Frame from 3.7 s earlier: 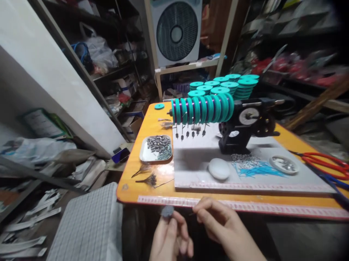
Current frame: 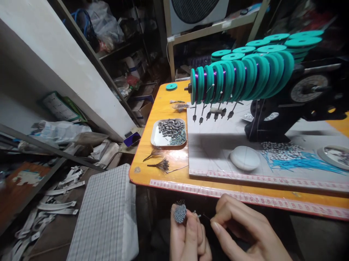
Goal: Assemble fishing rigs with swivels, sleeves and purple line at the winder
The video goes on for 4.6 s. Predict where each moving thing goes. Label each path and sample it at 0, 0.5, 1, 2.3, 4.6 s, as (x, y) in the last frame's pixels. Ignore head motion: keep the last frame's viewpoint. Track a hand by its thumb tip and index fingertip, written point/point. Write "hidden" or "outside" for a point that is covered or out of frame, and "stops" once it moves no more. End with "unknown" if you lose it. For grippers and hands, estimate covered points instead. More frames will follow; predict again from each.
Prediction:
bundle of grey stopper beads on wires: hidden hidden (171, 223) (188, 213) (180, 202)
right hand: (215, 219)/(224, 237) (207, 219)/(205, 227) (218, 224)/(229, 242) (220, 223)/(220, 236) unknown

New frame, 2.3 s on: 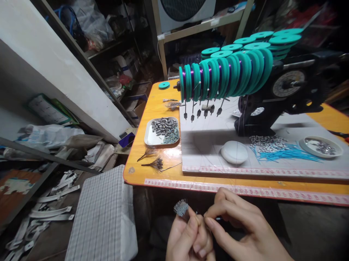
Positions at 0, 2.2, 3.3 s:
bundle of grey stopper beads on wires: (182, 209) (172, 199) (176, 217)
left hand: (190, 215)/(197, 220) (204, 195)/(199, 197) (212, 207)/(204, 210)

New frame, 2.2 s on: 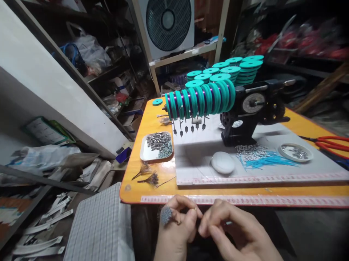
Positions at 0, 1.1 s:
bundle of grey stopper beads on wires: (166, 215) (171, 235)
left hand: (195, 209)/(192, 212) (203, 220)/(198, 225)

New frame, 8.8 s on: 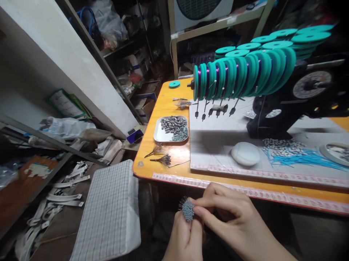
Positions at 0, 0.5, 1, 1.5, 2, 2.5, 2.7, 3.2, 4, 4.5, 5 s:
bundle of grey stopper beads on wires: (174, 207) (176, 209) (179, 209) (187, 225) (188, 228) (163, 217) (154, 213) (157, 211) (160, 200) (161, 197) (188, 193)
small black sleeve with metal swivel: hidden hidden hidden (202, 215) (212, 217) (191, 233) (184, 223) (186, 213) (193, 212) (196, 211) (220, 200)
right hand: (196, 206)/(190, 210) (205, 213)/(201, 221) (203, 223)/(206, 245) (206, 212)/(208, 229) (205, 227)/(205, 215) (209, 233)/(214, 253) (217, 222)/(217, 235) (197, 223)/(186, 221) (206, 213)/(193, 212) (206, 215)/(195, 213) (234, 211)/(232, 215)

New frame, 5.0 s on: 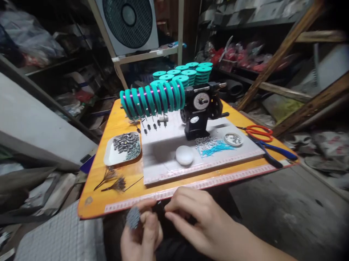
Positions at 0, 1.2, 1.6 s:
bundle of grey stopper beads on wires: (134, 217) (139, 205) (139, 212)
left hand: (155, 210)/(156, 207) (157, 205)/(159, 207) (159, 208)/(161, 213)
right hand: (173, 216)/(171, 222) (172, 220)/(165, 227) (170, 219)/(173, 234)

